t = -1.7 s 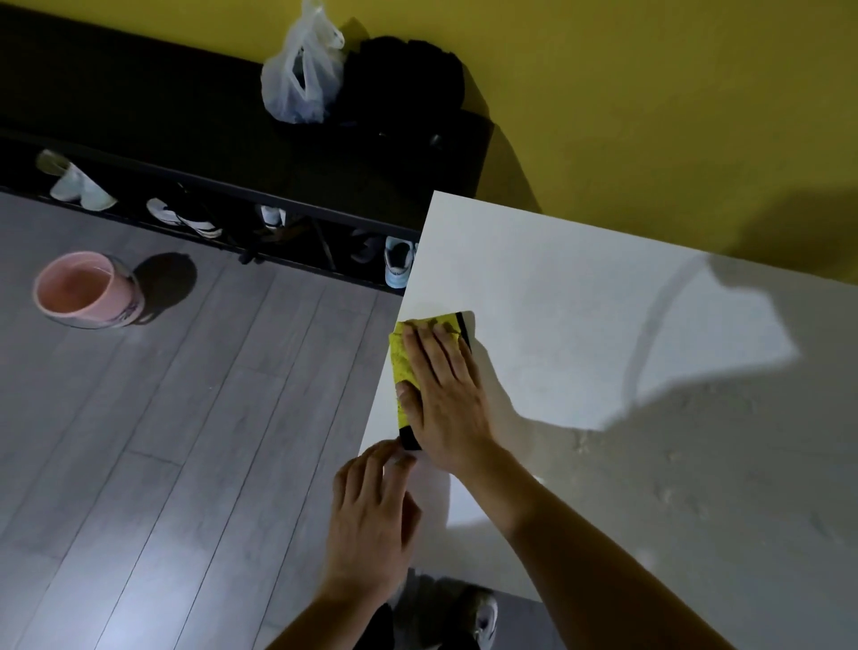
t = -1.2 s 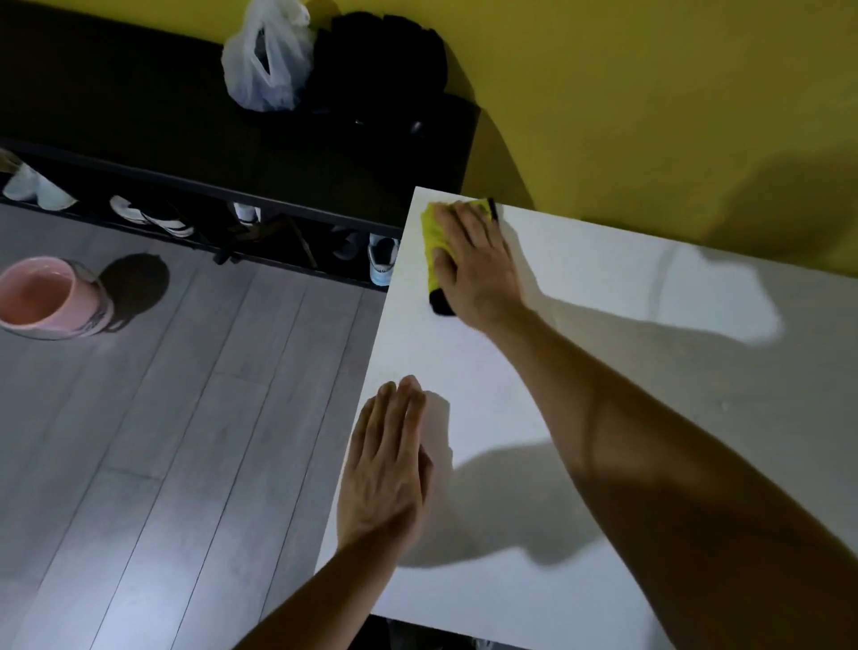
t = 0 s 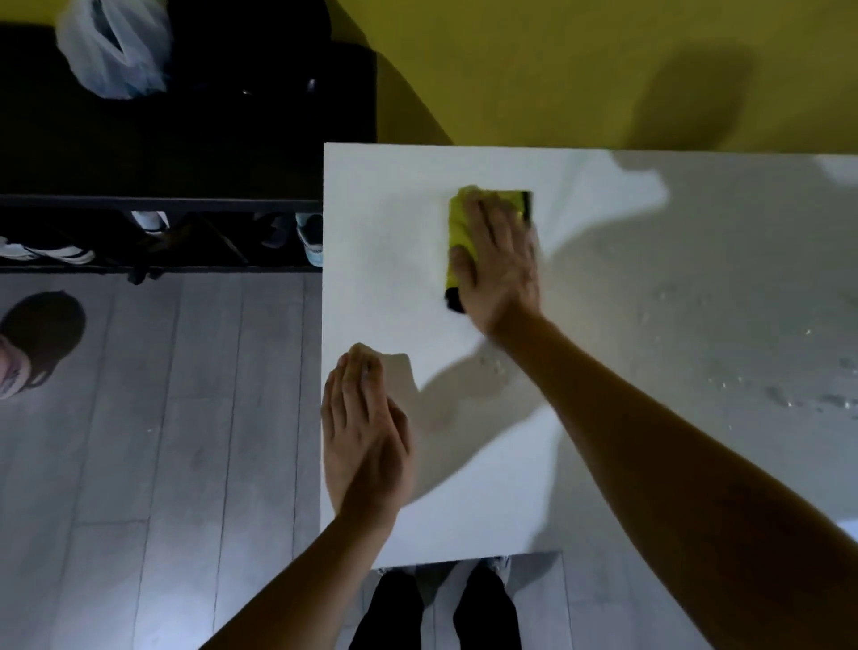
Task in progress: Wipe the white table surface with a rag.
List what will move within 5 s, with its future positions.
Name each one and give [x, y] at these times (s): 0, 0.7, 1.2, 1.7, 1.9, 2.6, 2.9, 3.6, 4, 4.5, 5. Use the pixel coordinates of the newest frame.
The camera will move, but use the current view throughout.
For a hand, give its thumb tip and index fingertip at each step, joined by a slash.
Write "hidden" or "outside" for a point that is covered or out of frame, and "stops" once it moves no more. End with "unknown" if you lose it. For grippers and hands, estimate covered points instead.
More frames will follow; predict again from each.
yellow rag with black trim: [488, 247] [621, 359] [350, 492] [587, 488] [660, 484] [746, 469] [800, 479] outside [665, 391] outside [629, 349]
left hand: [379, 401]/[365, 357] [343, 443]/[361, 400] [297, 584]/[301, 525] [444, 561]/[430, 493] [438, 539]/[425, 492] [566, 480]/[568, 432] [591, 451]/[590, 401] [608, 452]/[614, 404] [605, 442]/[589, 389] [596, 440]/[598, 387] [585, 415]/[575, 375]
right hand: [459, 246]/[478, 197] [596, 352]/[625, 308] [319, 527]/[320, 456] [565, 496]/[578, 443] [644, 484]/[666, 436] [730, 462]/[757, 419] [782, 463]/[822, 427] outside [635, 401]/[650, 350] [839, 405]/outside [606, 364]/[606, 321]

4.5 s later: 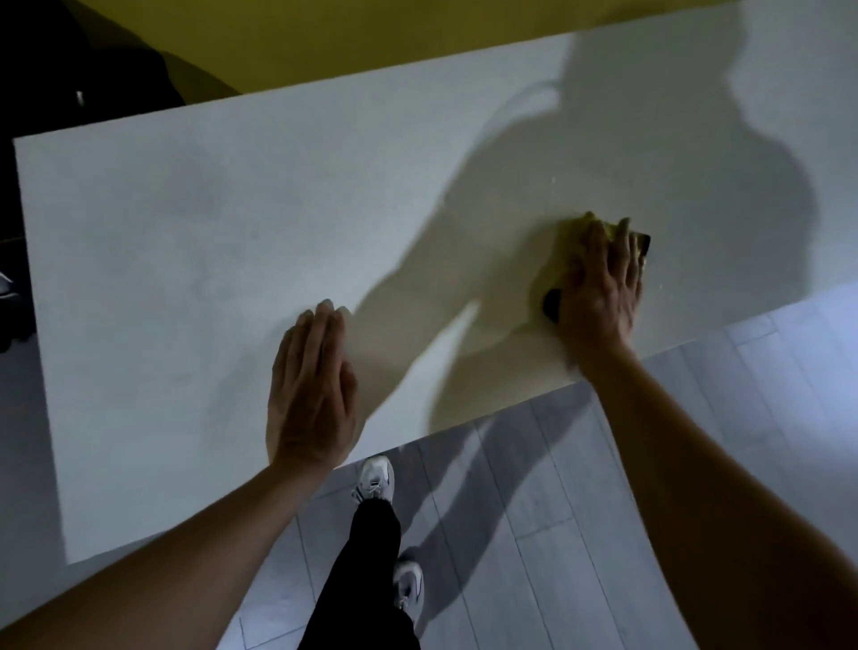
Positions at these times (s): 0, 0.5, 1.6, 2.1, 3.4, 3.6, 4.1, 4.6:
yellow rag with black trim: [598, 271] [353, 266] [445, 135] [272, 133] [551, 180] [460, 210] [556, 292] [534, 300]
left hand: [338, 362]/[331, 311] [320, 340]/[313, 306] [291, 234]/[275, 191] [292, 236]/[269, 192] [299, 238]/[299, 188] [308, 239]/[324, 204] [358, 265]/[356, 222] [486, 300]/[468, 257]
right hand: [578, 267]/[602, 224] [332, 286]/[322, 244] [424, 133]/[429, 91] [262, 154]/[238, 114] [533, 171]/[551, 129] [435, 232]/[446, 175] [533, 303]/[545, 255] [504, 341]/[515, 266]

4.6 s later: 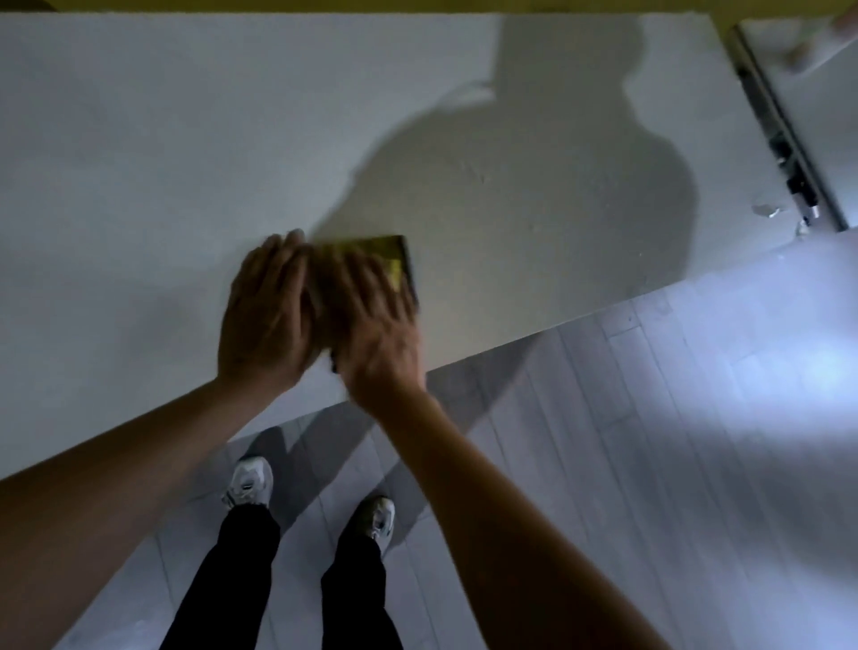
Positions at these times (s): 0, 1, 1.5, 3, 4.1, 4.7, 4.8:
yellow rag with black trim: [367, 295] [411, 220] [599, 251] [543, 149] [397, 97] [514, 45] [448, 41]
left hand: [314, 293]/[296, 244] [398, 255]/[358, 208] [384, 250]/[380, 203] [369, 243]/[370, 197] [361, 189]/[352, 142] [384, 148]/[377, 99] [385, 149]/[377, 99]
right hand: [336, 337]/[343, 258] [385, 255]/[388, 196] [578, 249]/[607, 214] [524, 144]/[536, 106] [380, 115]/[369, 69] [493, 36]/[514, 4] [429, 49]/[435, 5]

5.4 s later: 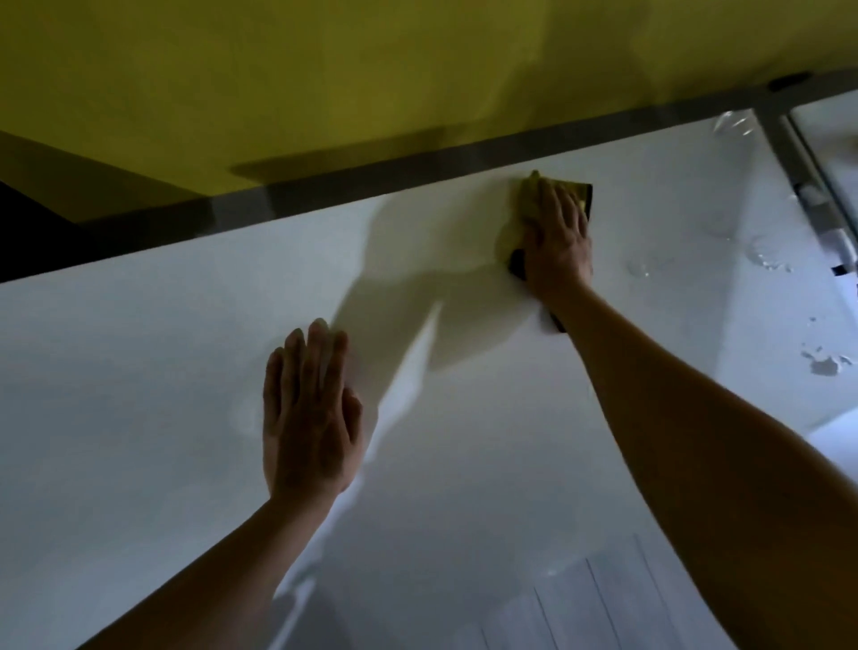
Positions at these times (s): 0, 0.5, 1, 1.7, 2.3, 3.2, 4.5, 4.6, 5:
yellow rag with black trim: [552, 228] [397, 311] [715, 410] [690, 405] [592, 479] [616, 323] [558, 189] [543, 191] [693, 167]
left hand: [343, 390]/[330, 333] [349, 388]/[334, 334] [489, 416]/[488, 363] [531, 410]/[532, 363] [527, 415]/[531, 364] [523, 403]/[519, 360] [534, 262]/[514, 221] [540, 259]/[510, 224] [528, 264]/[519, 217]
right hand: [529, 217]/[549, 176] [379, 333]/[372, 291] [700, 406]/[729, 370] [664, 424]/[682, 375] [573, 510]/[565, 457] [598, 337]/[591, 303] [541, 204]/[538, 165] [524, 208]/[516, 170] [679, 156]/[697, 124]

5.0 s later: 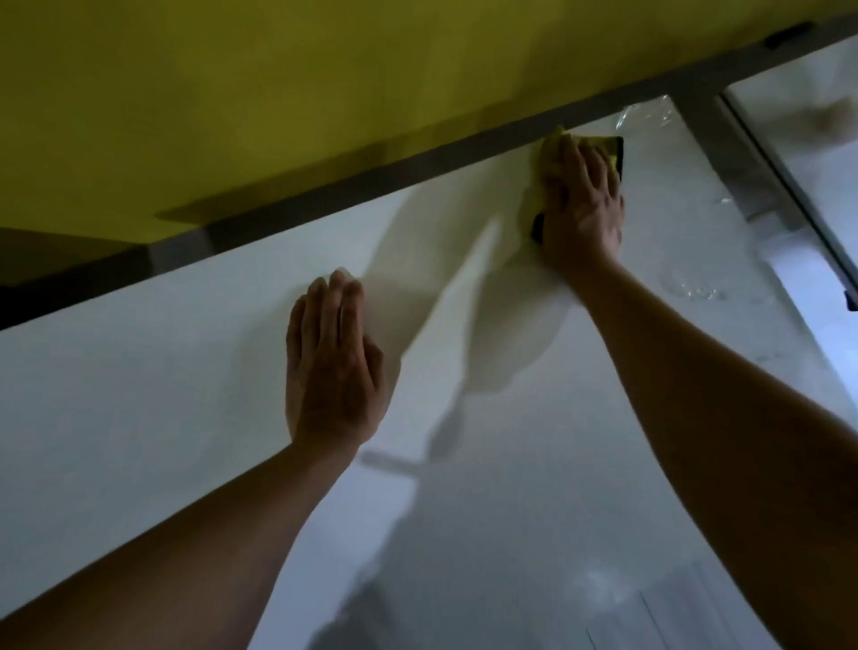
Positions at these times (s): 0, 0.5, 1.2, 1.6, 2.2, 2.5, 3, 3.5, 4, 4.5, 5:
yellow rag with black trim: [579, 186] [423, 226] [479, 260] [654, 153] [571, 201] [723, 193] [670, 266] [657, 338] [829, 391] [744, 445] [791, 458]
left hand: [360, 337]/[344, 280] [362, 338]/[345, 282] [432, 303]/[413, 264] [539, 271]/[529, 222] [542, 267]/[521, 220] [533, 269]/[525, 221] [532, 268]/[525, 221] [533, 272]/[523, 226] [644, 448]/[661, 397] stops
right hand: [556, 175]/[577, 132] [407, 245]/[387, 215] [463, 288]/[446, 241] [636, 149]/[647, 107] [556, 220]/[547, 179] [714, 187]/[723, 147] [657, 290]/[654, 238] [624, 353]/[635, 305] [806, 379]/[838, 342] [717, 459]/[733, 411] [763, 459]/[795, 416]

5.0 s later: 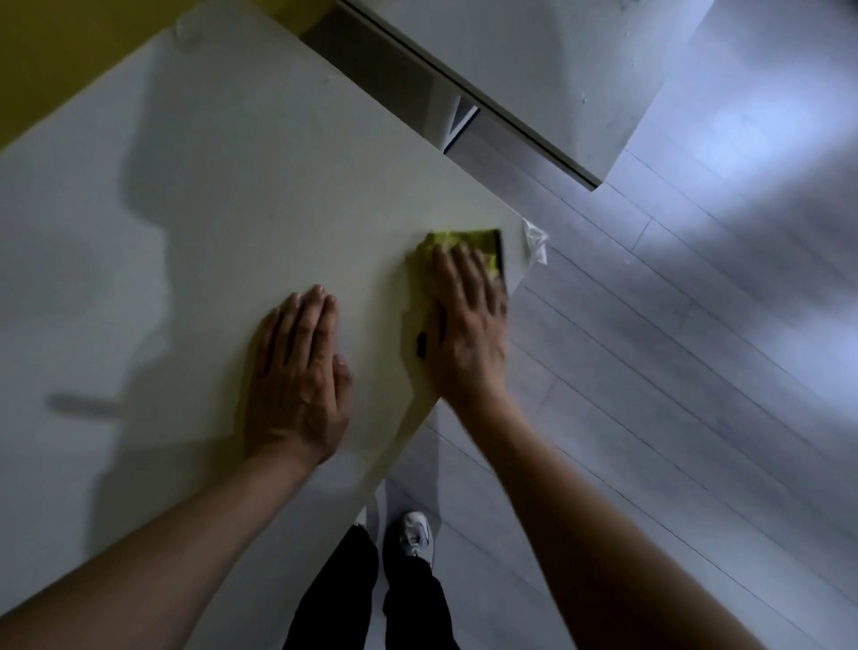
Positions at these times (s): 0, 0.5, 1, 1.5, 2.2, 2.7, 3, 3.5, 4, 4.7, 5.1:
yellow rag with black trim: [461, 290] [453, 228] [365, 234] [193, 130] [121, 136] [302, 79] [251, 223] [328, 312] [480, 223] [320, 76] outside
left hand: [332, 352]/[322, 297] [332, 351]/[323, 297] [339, 356]/[327, 300] [336, 360]/[322, 297] [333, 355]/[320, 296] [330, 354]/[320, 295] [287, 357]/[271, 336] [252, 335]/[247, 314] [265, 306]/[259, 287] [267, 126]/[243, 106] [254, 119]/[219, 77]
right hand: [439, 303]/[450, 251] [431, 232]/[455, 185] [350, 259]/[334, 204] [181, 167]/[145, 112] [107, 166]/[55, 117] [282, 101]/[267, 46] [263, 267]/[213, 217] [329, 351]/[285, 311] [457, 246]/[463, 191] [306, 99]/[288, 39] outside

